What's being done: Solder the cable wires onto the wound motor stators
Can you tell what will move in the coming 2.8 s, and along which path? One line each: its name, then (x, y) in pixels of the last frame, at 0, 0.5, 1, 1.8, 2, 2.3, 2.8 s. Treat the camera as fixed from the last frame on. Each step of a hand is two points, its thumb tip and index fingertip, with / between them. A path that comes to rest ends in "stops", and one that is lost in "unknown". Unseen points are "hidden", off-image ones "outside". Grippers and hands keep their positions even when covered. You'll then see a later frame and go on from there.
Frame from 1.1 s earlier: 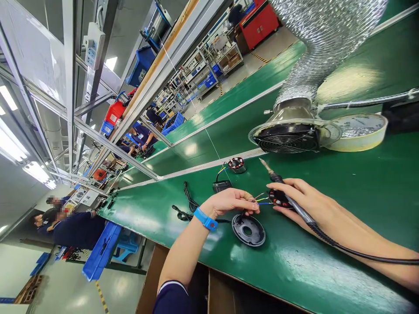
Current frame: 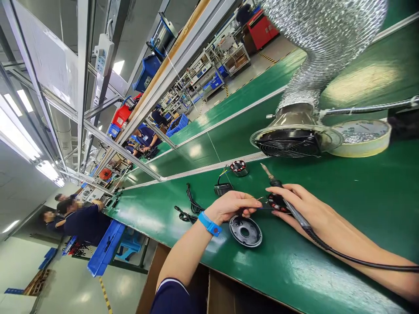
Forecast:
soldering iron: (291, 208) (293, 208) (291, 208) (298, 205) (304, 200) (309, 201) (412, 212)
copper-wound motor stator: (277, 202) (277, 203) (277, 202) (252, 186) (252, 184) (245, 176) (239, 171)
black round motor cover with cable: (245, 231) (246, 232) (247, 224) (223, 186) hidden hidden hidden
thin solder wire: (215, 150) (215, 150) (229, 146) (213, 140) (236, 137) stops
left hand: (275, 204)/(259, 208) (268, 202)/(260, 210) (281, 193)/(264, 201) (218, 157)/(222, 160) (254, 187)/(245, 175) (255, 186)/(243, 168) (244, 179)/(239, 167)
right hand: (275, 206)/(265, 191) (274, 207)/(265, 191) (274, 208)/(265, 192) (280, 200)/(272, 184) (283, 197)/(278, 179) (287, 196)/(279, 175) (370, 191)/(353, 171)

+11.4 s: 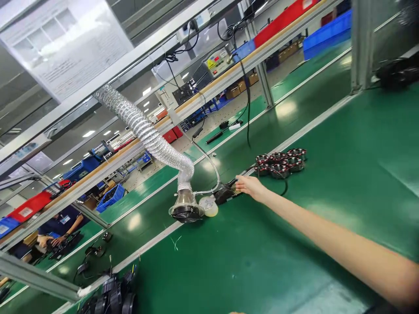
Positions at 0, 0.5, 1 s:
soldering iron: (232, 184) (277, 153) (353, 129)
right hand: (232, 175)/(233, 178) (256, 151)/(259, 158) (335, 135)/(329, 130)

